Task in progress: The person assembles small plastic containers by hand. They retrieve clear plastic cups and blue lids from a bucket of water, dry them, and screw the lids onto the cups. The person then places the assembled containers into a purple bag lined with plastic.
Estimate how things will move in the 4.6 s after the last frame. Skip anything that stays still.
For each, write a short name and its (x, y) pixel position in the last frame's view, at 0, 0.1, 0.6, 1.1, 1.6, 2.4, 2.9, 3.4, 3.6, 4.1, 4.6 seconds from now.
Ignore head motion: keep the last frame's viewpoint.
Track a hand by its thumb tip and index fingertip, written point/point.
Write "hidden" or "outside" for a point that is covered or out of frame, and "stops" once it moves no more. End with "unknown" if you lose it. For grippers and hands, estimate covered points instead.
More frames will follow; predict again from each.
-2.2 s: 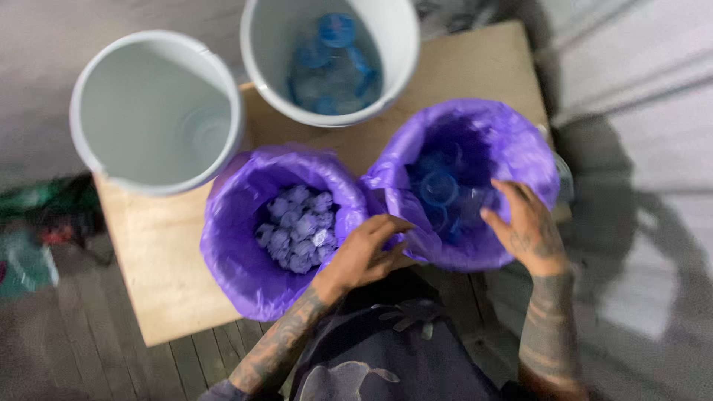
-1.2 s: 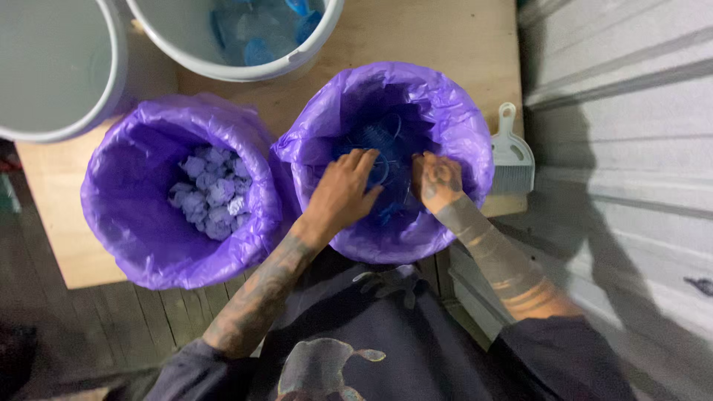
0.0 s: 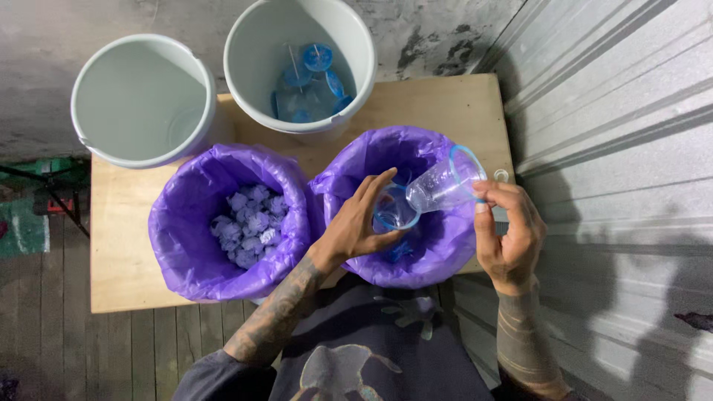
clear plastic cup with blue rim: (448, 182) (433, 187) (459, 177) (473, 206) (476, 213) (424, 192) hidden hidden hidden hidden hidden
clear plastic cup with blue rim: (394, 209) (389, 209) (381, 198) (391, 220) hidden hidden hidden hidden hidden hidden hidden
stack of clear blue-rimmed cups: hidden hidden hidden hidden (387, 236) (404, 205) (375, 192) (356, 184) (337, 164) (323, 167) (336, 179)
left hand: (399, 237)/(391, 171) (394, 238)/(385, 163) (379, 230)/(375, 155) (388, 249)/(412, 185) (405, 258)/(388, 220) (406, 244)/(418, 183) (395, 227)/(409, 179) (377, 217)/(383, 163) (356, 203)/(344, 151) (338, 204)/(324, 155) (346, 216)/(344, 159)
right hand: (481, 204)/(481, 195) (465, 205)/(465, 196) (492, 201)/(498, 195) (496, 227)/(500, 223) (500, 231)/(503, 229) (437, 227)/(445, 203) (360, 195)/(355, 150) (342, 179)/(335, 133) (390, 149)/(387, 133) (393, 201)/(394, 194) (398, 204)/(399, 204)

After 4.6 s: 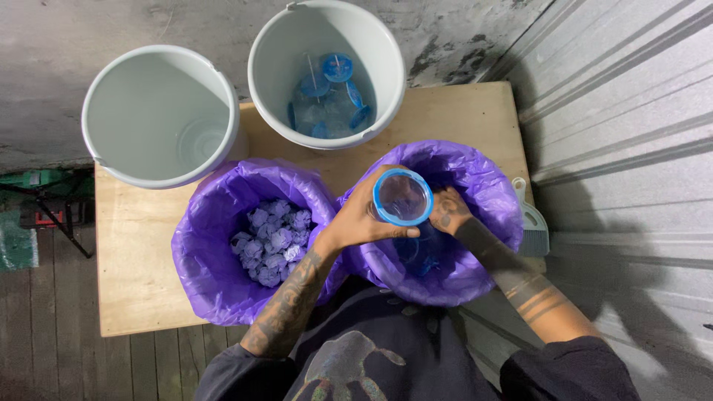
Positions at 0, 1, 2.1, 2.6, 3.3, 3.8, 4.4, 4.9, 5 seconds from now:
stack of clear blue-rimmed cups: (401, 198) (432, 214) (422, 230) (395, 202) (393, 208) (401, 205) (412, 207) stops
clear plastic cup with blue rim: hidden hidden hidden hidden hidden (447, 215) (482, 200) (477, 209) (477, 206)
left hand: (414, 238)/(409, 177) (445, 251)/(439, 190) (439, 250)/(444, 210) (413, 231)/(398, 179) (411, 238)/(395, 181) (417, 236)/(403, 182) (424, 237)/(414, 185) stops
right hand: (429, 209)/(429, 209) (504, 238)/(521, 229) (421, 244)/(406, 195) (451, 186)/(445, 165) (433, 231)/(435, 231) (458, 227)/(459, 219) (515, 187)/(507, 190) (501, 193)/(485, 195) (505, 187)/(491, 193)

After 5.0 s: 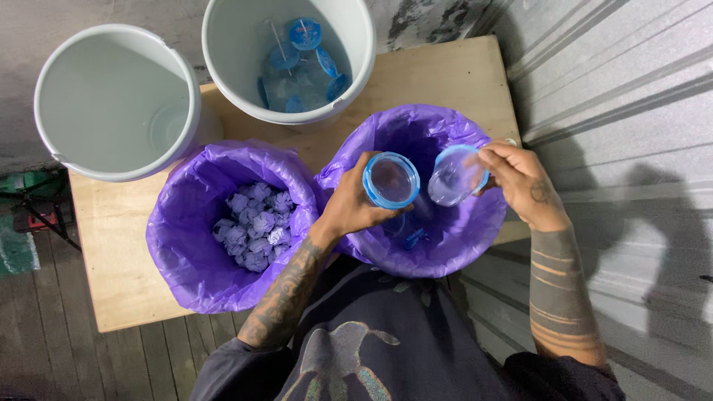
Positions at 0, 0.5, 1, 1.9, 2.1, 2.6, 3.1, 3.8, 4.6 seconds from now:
stack of clear blue-rimmed cups: (390, 180) (406, 190) (381, 184) (359, 168) (364, 165) (406, 176) (400, 187) (340, 171) (352, 174)
clear plastic cup with blue rim: (457, 176) (421, 175) hidden hidden hidden hidden hidden hidden hidden
clear plastic cup with blue rim: hidden hidden hidden hidden (407, 195) (461, 148) hidden hidden hidden
left hand: (405, 211)/(389, 158) (421, 219)/(411, 160) (402, 205)/(391, 151) (380, 197)/(358, 156) (383, 194)/(362, 152) (419, 209)/(407, 154) (416, 212)/(403, 152) (368, 198)/(340, 155) (375, 202)/(352, 159)
right hand: (484, 154)/(471, 161) (435, 204)/(436, 183) (379, 186)/(363, 149) (407, 215)/(407, 212) (418, 204)/(415, 181) (466, 160)/(486, 162) (406, 189)/(387, 148) (399, 157)/(398, 156) (420, 171)/(420, 171)

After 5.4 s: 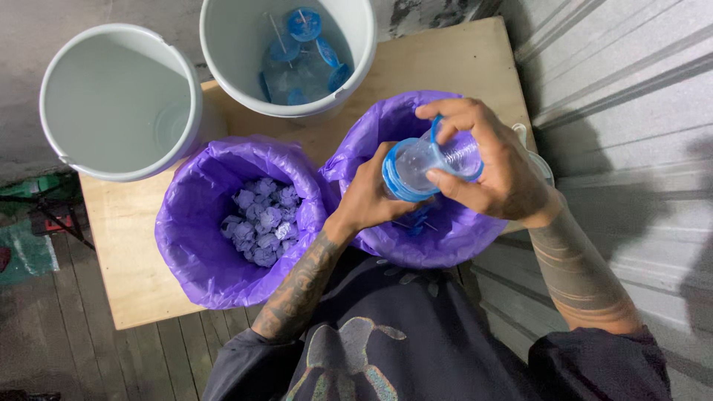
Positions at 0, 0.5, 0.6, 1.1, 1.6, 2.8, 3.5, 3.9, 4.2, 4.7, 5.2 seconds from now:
stack of clear blue-rimmed cups: (409, 172) (403, 175) (395, 175) (367, 162) (349, 162) (370, 161) (403, 164) (420, 176) (410, 188) (383, 166) (338, 162)
clear plastic cup: hidden hidden hidden hidden hidden (423, 185) (460, 130) (429, 169) hidden hidden hidden
left hand: (421, 204)/(409, 146) (413, 197)/(399, 150) (404, 197)/(394, 144) (389, 191)/(363, 149) (374, 189)/(347, 143) (394, 189)/(368, 149) (417, 197)/(399, 144) (431, 210)/(417, 150) (429, 210)/(421, 162) (407, 198)/(381, 137) (368, 189)/(337, 142)
right hand: (438, 177)/(444, 137) (383, 208)/(377, 147) (374, 207)/(372, 147) (419, 123)/(417, 108) (397, 202)/(397, 203) (440, 167)/(437, 179) (511, 124)/(516, 121) (454, 176)/(438, 123) (399, 189)/(374, 154) (383, 154)/(370, 107) (405, 165)/(397, 158)

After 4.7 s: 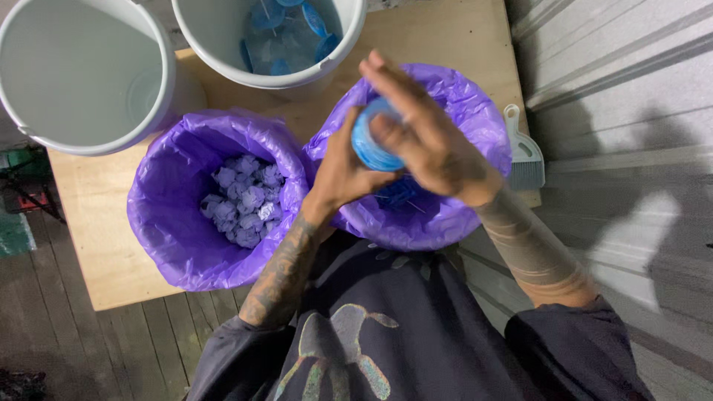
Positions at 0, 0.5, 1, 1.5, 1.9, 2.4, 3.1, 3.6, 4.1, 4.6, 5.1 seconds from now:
stack of clear blue-rimmed cups: (379, 138) (330, 132) (329, 128) (334, 129) (333, 132) (326, 122) (393, 79) (406, 75) (415, 70) (456, 128) (455, 152)
short stack of blue-rimmed cups: hidden hidden hidden (383, 138) (378, 147) (392, 128) (382, 193) (438, 195) (460, 177) hidden hidden
left hand: (402, 173)/(377, 107) (361, 162)/(330, 110) (359, 158)/(329, 110) (365, 161)/(336, 108) (364, 161)/(334, 111) (360, 152)/(333, 107) (416, 97)/(411, 74) (419, 83)/(424, 74) (429, 75)/(437, 71) (463, 143)/(426, 29) (488, 125)/(480, 71)
right hand: (383, 122)/(369, 69) (396, 142)/(388, 133) (405, 147)/(387, 122) (409, 169)/(396, 134) (400, 171)/(378, 149) (413, 162)/(395, 125) (410, 184)/(407, 155) (421, 182)/(431, 155) (423, 186)/(429, 138) (461, 185)/(466, 127) (473, 197)/(460, 140)

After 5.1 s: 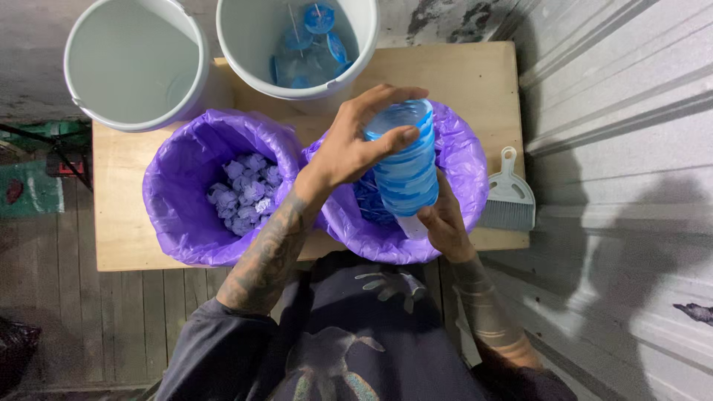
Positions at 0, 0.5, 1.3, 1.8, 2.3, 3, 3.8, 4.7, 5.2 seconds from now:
stack of clear blue-rimmed cups: (405, 165) (409, 151) (410, 150) (403, 153) (404, 171) (385, 179) hidden hidden hidden
left hand: (415, 135)/(422, 95) (407, 113)/(415, 71) (415, 180)/(397, 137) (415, 168)/(383, 130) (403, 188)/(394, 174) (393, 181)/(387, 157) (193, 88)/(191, 65) (212, 22)/(217, 11) (216, 27)/(218, 13)
right hand: (424, 212)/(426, 162) (436, 194)/(436, 151) (405, 196)/(441, 132) (412, 187)/(413, 164) (430, 182)/(430, 148) (404, 173)/(413, 137) (243, 90)/(247, 78) (327, 60)/(335, 67) (312, 102)/(317, 88)

